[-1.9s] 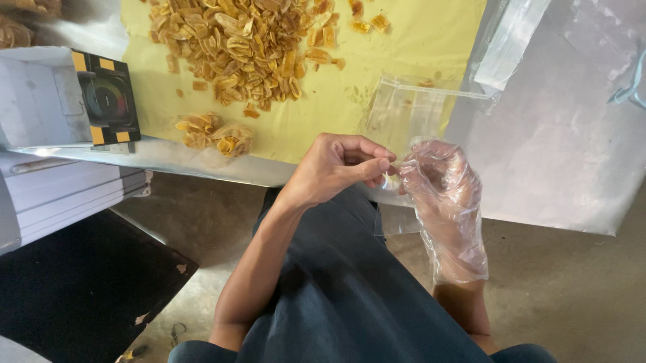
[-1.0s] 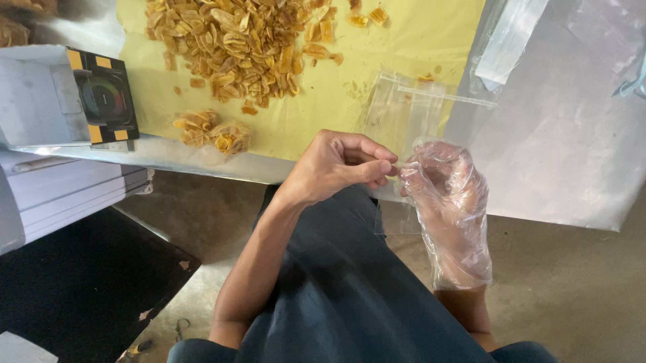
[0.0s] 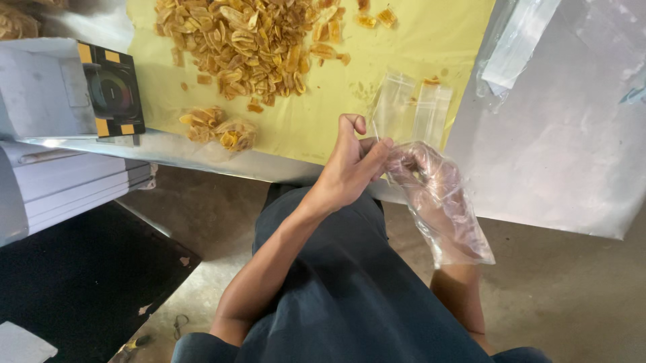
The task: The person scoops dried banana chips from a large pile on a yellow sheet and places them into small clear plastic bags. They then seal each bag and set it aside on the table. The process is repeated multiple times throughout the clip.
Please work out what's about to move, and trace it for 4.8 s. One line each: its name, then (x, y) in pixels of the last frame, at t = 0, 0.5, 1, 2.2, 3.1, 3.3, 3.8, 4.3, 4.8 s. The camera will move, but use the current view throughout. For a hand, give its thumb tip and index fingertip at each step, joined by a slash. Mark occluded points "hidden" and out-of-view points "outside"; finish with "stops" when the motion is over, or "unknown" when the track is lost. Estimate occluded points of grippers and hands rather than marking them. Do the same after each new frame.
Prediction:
clear plastic bag: (429, 197) (426, 200) (419, 178) (379, 122) (386, 97) (359, 96) (290, 89) (281, 70) (272, 26)
left hand: (388, 141)/(368, 132) (391, 142)/(371, 134) (400, 151)/(369, 126) (376, 152)/(387, 109) (377, 156)/(390, 122) (361, 144)/(370, 112) (292, 119)/(275, 66) (279, 108)/(271, 59) (282, 52)/(259, 6)
right hand: (387, 161)/(385, 158) (384, 172)/(372, 157) (405, 153)/(403, 168) (403, 149)/(403, 118) (403, 94)/(400, 75) (351, 80)/(356, 58) outside outside outside

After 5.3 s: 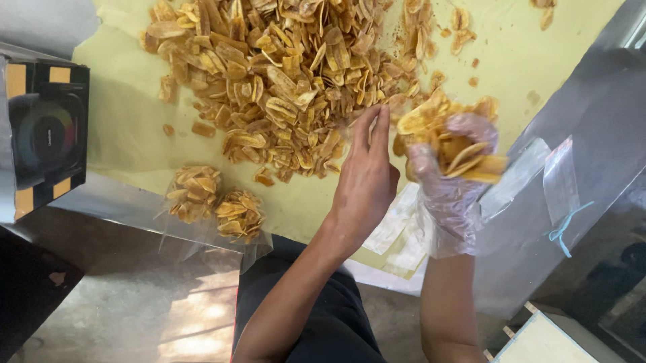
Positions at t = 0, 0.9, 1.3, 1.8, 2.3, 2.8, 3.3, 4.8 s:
clear plastic bag: (384, 131) (355, 133) (333, 130) (360, 131) (368, 131) (379, 165) (363, 230) (276, 221)
handful of banana chips: hidden hidden (366, 81) (479, 133) (389, 134) hidden hidden hidden
left hand: (384, 168)/(382, 107) (359, 164)/(364, 105) (356, 171)/(359, 112) (373, 163)/(383, 108) (364, 158)/(368, 105) (366, 211)/(389, 161) (355, 261)/(370, 221) (275, 252)/(264, 232)
right hand: (416, 145)/(462, 122) (411, 76)/(443, 69) (351, 99)/(366, 72) (469, 132)/(508, 116) (393, 157)/(418, 133) (421, 182)/(419, 185) (405, 242)/(414, 252) (374, 213)/(390, 211)

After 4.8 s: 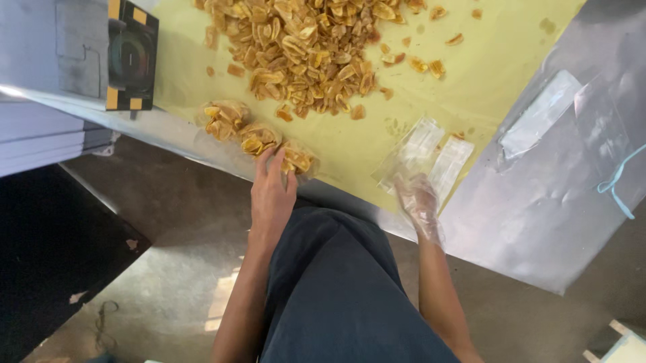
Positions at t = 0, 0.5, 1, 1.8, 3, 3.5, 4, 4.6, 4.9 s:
clear plastic bag: hidden hidden (428, 145) (436, 149) (507, 230) (491, 240) (443, 253) (506, 282) (518, 292)
left hand: (290, 172)/(281, 151) (301, 181)/(300, 157) (422, 181)/(428, 158) (423, 159)/(425, 146) (465, 212)/(465, 204) (472, 232)/(465, 229) (447, 218)/(438, 213) (460, 239)/(450, 201) (472, 244)/(479, 233)
right hand: (394, 178)/(412, 181) (415, 176)/(447, 177) (439, 189)/(449, 180) (435, 209)/(421, 208) (478, 230)/(488, 220) (503, 218)/(517, 200) (509, 215)/(501, 213) (472, 235)/(479, 220) (485, 236)/(495, 227)

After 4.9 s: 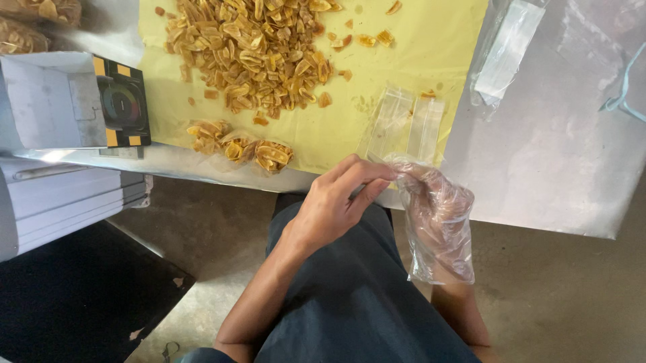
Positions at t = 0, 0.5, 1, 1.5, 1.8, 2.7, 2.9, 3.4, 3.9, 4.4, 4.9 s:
clear plastic bag: (429, 217) (410, 198) (399, 173) (375, 131) (374, 117) (406, 112) (380, 125) (316, 134) (300, 127) (279, 89) (261, 52)
handful of banana chips: hidden hidden hidden hidden hidden hidden hidden hidden hidden (310, 22) (345, 37)
left hand: (384, 184)/(388, 173) (356, 154)/(361, 137) (354, 169)/(364, 127) (360, 168)/(372, 128) (363, 169)/(376, 131) (375, 178)/(408, 161) (370, 177)/(380, 165) (324, 158)/(335, 145) (312, 153)/(308, 130) (283, 124)/(279, 96) (270, 76)/(258, 44)
right hand: (401, 176)/(399, 163) (398, 162)/(398, 152) (409, 143)/(410, 137) (383, 159)/(372, 139) (391, 142)/(378, 119) (384, 108)/(378, 78) (380, 101)/(393, 79) (406, 116)/(408, 119) (427, 46)/(431, 55) (311, 34)/(321, 2) (336, 33)/(352, 15)

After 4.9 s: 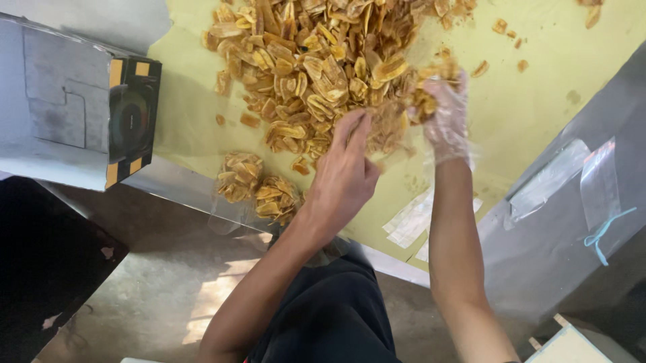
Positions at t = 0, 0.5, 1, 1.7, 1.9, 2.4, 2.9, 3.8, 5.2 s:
clear plastic bag: (376, 136) (402, 128) (383, 128) (340, 129) (357, 127) (395, 118) (388, 117) (390, 204) (422, 202)
handful of banana chips: (432, 89) (446, 123) hidden hidden hidden hidden hidden hidden hidden
handful of banana chips: hidden hidden hidden (364, 83) (385, 104) (511, 129) (407, 121) hidden hidden
left hand: (367, 161)/(367, 112) (388, 153)/(388, 100) (374, 158)/(377, 103) (339, 167)/(334, 110) (369, 168)/(369, 109) (398, 155)/(408, 103) (387, 154)/(395, 101) (389, 222)/(414, 178) (410, 220)/(415, 168)
right hand: (427, 82)/(451, 64) (418, 126)/(457, 114) (408, 168)/(419, 131) (347, 103)/(380, 68) (374, 114)/(397, 90) (495, 122)/(577, 144) (411, 151)/(424, 133) (429, 185)/(435, 180) (455, 215)/(472, 194)

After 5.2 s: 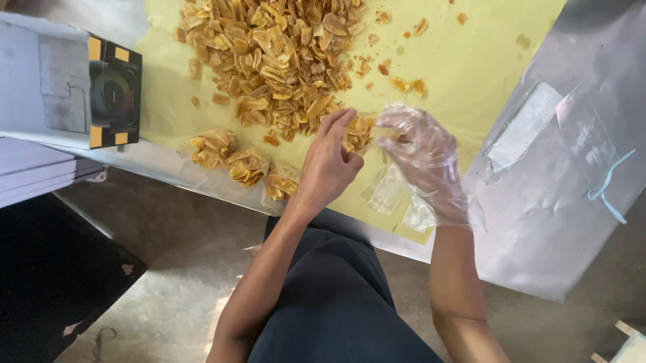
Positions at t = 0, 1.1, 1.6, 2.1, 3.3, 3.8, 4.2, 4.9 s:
clear plastic bag: (355, 134) (358, 189) (339, 196) (315, 177) (332, 185) stops
clear plastic bag: hidden hidden hidden (403, 190) (438, 227) (476, 254) (478, 262) (467, 267)
left hand: (354, 159)/(350, 112) (343, 197)/(356, 181) (322, 198)/(334, 179) (306, 190)/(307, 175) (409, 215)/(416, 204) (429, 231)/(436, 226) (427, 239)/(433, 230) (432, 252)/(432, 245)
right hand: (378, 135)/(389, 115) (392, 202)/(398, 210) (360, 196)/(368, 202) (334, 192)/(338, 182) (408, 217)/(421, 204) (461, 231)/(461, 227) (455, 250)/(459, 243) (436, 247)/(437, 243)

